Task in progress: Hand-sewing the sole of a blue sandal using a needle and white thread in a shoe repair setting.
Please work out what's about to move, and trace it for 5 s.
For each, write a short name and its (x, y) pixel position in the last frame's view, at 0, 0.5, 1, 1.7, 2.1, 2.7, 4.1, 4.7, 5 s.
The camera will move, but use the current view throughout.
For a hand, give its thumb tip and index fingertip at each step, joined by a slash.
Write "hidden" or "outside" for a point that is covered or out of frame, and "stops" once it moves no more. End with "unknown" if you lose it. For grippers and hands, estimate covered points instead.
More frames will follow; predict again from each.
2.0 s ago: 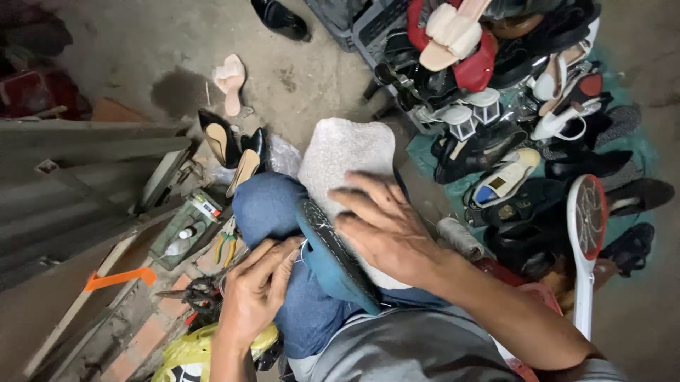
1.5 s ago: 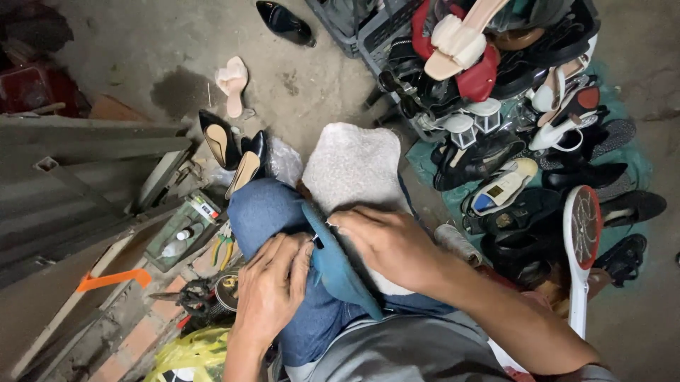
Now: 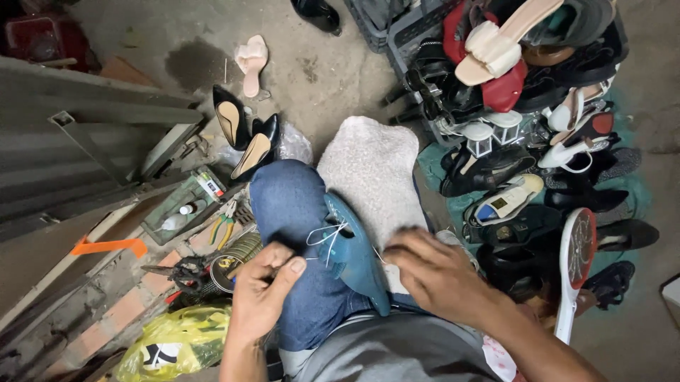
blue sandal: (356, 253) (358, 242) (357, 237) (360, 240) (360, 233) (346, 241) (341, 246) (353, 241) (394, 242)
sewing awl needle: (285, 265) (315, 241) (332, 259) (340, 223) (244, 290) (228, 296) (311, 287) (317, 287) (336, 280)
white thread: (327, 238) (326, 223) (337, 228) (345, 220) (305, 241) (302, 240) (332, 247) (339, 238) (360, 238)
left hand: (301, 265)/(293, 276) (317, 244)/(310, 242) (323, 242)/(319, 265) (339, 219)/(345, 221) (261, 298)/(257, 304) (248, 283)/(220, 256) (326, 272)/(330, 256) (331, 270)/(332, 255) (341, 275)/(347, 251)
right hand: (405, 266)/(387, 259) (354, 259)/(365, 202) (355, 256)/(364, 213) (350, 261)/(366, 223) (354, 254)/(369, 219) (347, 260)/(359, 223) (357, 267)/(358, 237) (360, 279)/(371, 234) (418, 274)/(417, 219)

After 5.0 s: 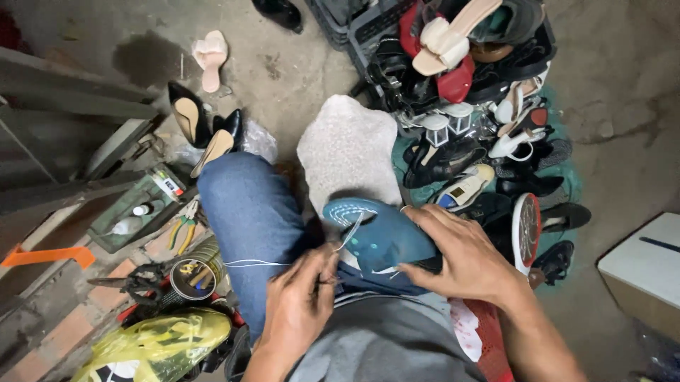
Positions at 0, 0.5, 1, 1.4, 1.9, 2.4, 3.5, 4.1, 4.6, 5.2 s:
blue sandal: (382, 236) (390, 238) (394, 238) (392, 239) (376, 253) (349, 260) (367, 264) (385, 257) (366, 248) (345, 254)
sewing awl needle: (324, 278) (358, 244) (367, 238) (366, 238) (354, 236) hidden hidden (324, 233) (249, 252) (297, 234)
white thread: (348, 233) (308, 247) (308, 247) (308, 247) (308, 247) (355, 259) (357, 217) (333, 231) (299, 229) (304, 221)
left hand: (328, 273)/(335, 247) (342, 289)/(351, 256) (353, 282)/(362, 245) (346, 285)/(359, 247) (343, 269)/(362, 239) (310, 267)/(325, 241) (321, 246)/(333, 223) (343, 247)/(316, 231) (274, 252)/(243, 267) (301, 247)/(304, 228)
right hand: (407, 268)/(406, 212) (422, 252)/(408, 213) (428, 253)/(411, 213) (424, 260)/(411, 213) (410, 294)/(396, 234) (355, 340)/(361, 257) (380, 223)/(373, 211) (393, 232)/(370, 199) (377, 223)/(365, 199) (354, 298)/(352, 230)

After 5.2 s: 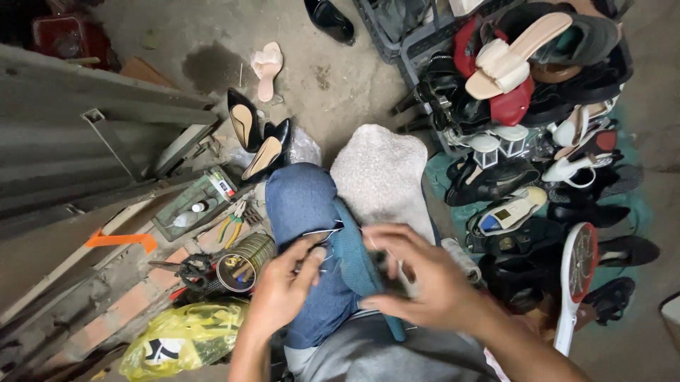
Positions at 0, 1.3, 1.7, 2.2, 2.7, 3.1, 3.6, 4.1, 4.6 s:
blue sandal: (359, 265) (354, 263) (350, 267) (341, 273) (328, 261) (336, 261) (359, 266) (405, 259) (416, 257)
sewing awl needle: (316, 244) (184, 315) (220, 299) (265, 280) (289, 254) (266, 266) (313, 253) (307, 254) (351, 243)
white thread: (322, 232) (274, 266) (249, 277) (285, 247) (308, 234) (293, 240) (395, 284) (329, 227) (308, 235)
left hand: (319, 257)/(322, 239) (195, 322)/(195, 330) (32, 375)/(45, 368) (286, 273)/(270, 237) (286, 255)/(299, 234) (280, 262)/(277, 229) (336, 250)/(320, 221) (323, 262)/(320, 236) (334, 268)/(339, 248)
right hand: (367, 308)/(366, 242) (356, 280)/(363, 243) (350, 289)/(361, 245) (419, 251)/(428, 272) (431, 256)/(438, 270) (394, 331)/(380, 278) (387, 354)/(394, 270) (390, 291)/(422, 233) (398, 290)/(440, 225)

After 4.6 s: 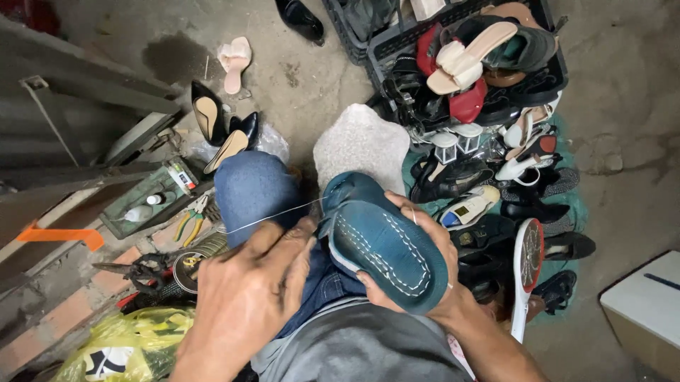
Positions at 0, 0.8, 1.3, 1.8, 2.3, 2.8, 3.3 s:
blue sandal: (382, 241) (416, 189) (409, 191) (411, 194) (412, 195) (395, 249) (363, 286)
sewing awl needle: (319, 224) (326, 218) (341, 206) (351, 198) (357, 198) (320, 238) hidden
white thread: (276, 214) (231, 233) (231, 233) (231, 233) (231, 233) (231, 233) (382, 304)
left hand: (300, 247)/(306, 228) (306, 249)/(307, 236) (321, 219)/(333, 209) (328, 219)/(337, 212) (337, 219)/(333, 226) (314, 258)/(326, 236) (305, 286)/(310, 266)
right hand: (363, 275)/(407, 210) (453, 179)/(450, 188) (442, 176)/(428, 170) (439, 178)/(428, 170) (441, 181)/(430, 172) (400, 267)/(390, 256) (379, 321)/(356, 251)

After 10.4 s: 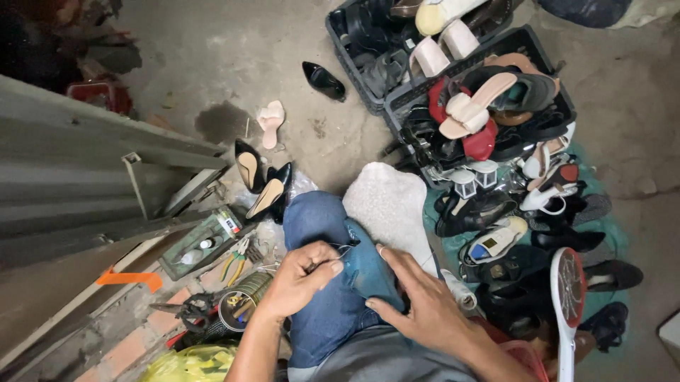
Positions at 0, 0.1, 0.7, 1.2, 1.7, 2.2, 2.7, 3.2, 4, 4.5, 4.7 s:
blue sandal: (370, 267) (371, 272) (386, 277) (366, 317) (346, 324) (363, 298) (373, 271) (356, 280) (363, 288) (362, 292) (370, 287)
sewing awl needle: (331, 258) (329, 256) (317, 243) (307, 306) (301, 321) (239, 325) (270, 306) (300, 289) (312, 277) stops
white thread: (345, 249) (335, 252) (345, 243) (381, 296) (264, 340) (290, 297) (296, 265) (383, 245) (360, 248) (377, 274) (392, 275)
left hand: (337, 267)/(331, 271) (319, 258)/(311, 265) (334, 243)/(333, 240) (319, 303)/(319, 282) (315, 313)/(320, 305) (240, 330)/(238, 335) (133, 371)/(132, 375) (311, 279)/(302, 264) (313, 281)/(321, 268) stops
right hand: (373, 304)/(380, 248) (368, 305)/(377, 256) (416, 312)/(413, 272) (398, 314)/(372, 289) outside/(355, 312) (396, 370)/(379, 286) (397, 342)/(382, 266) (417, 269)/(412, 241) (371, 253)/(364, 240) (402, 346)/(376, 265) (398, 353)/(393, 258)

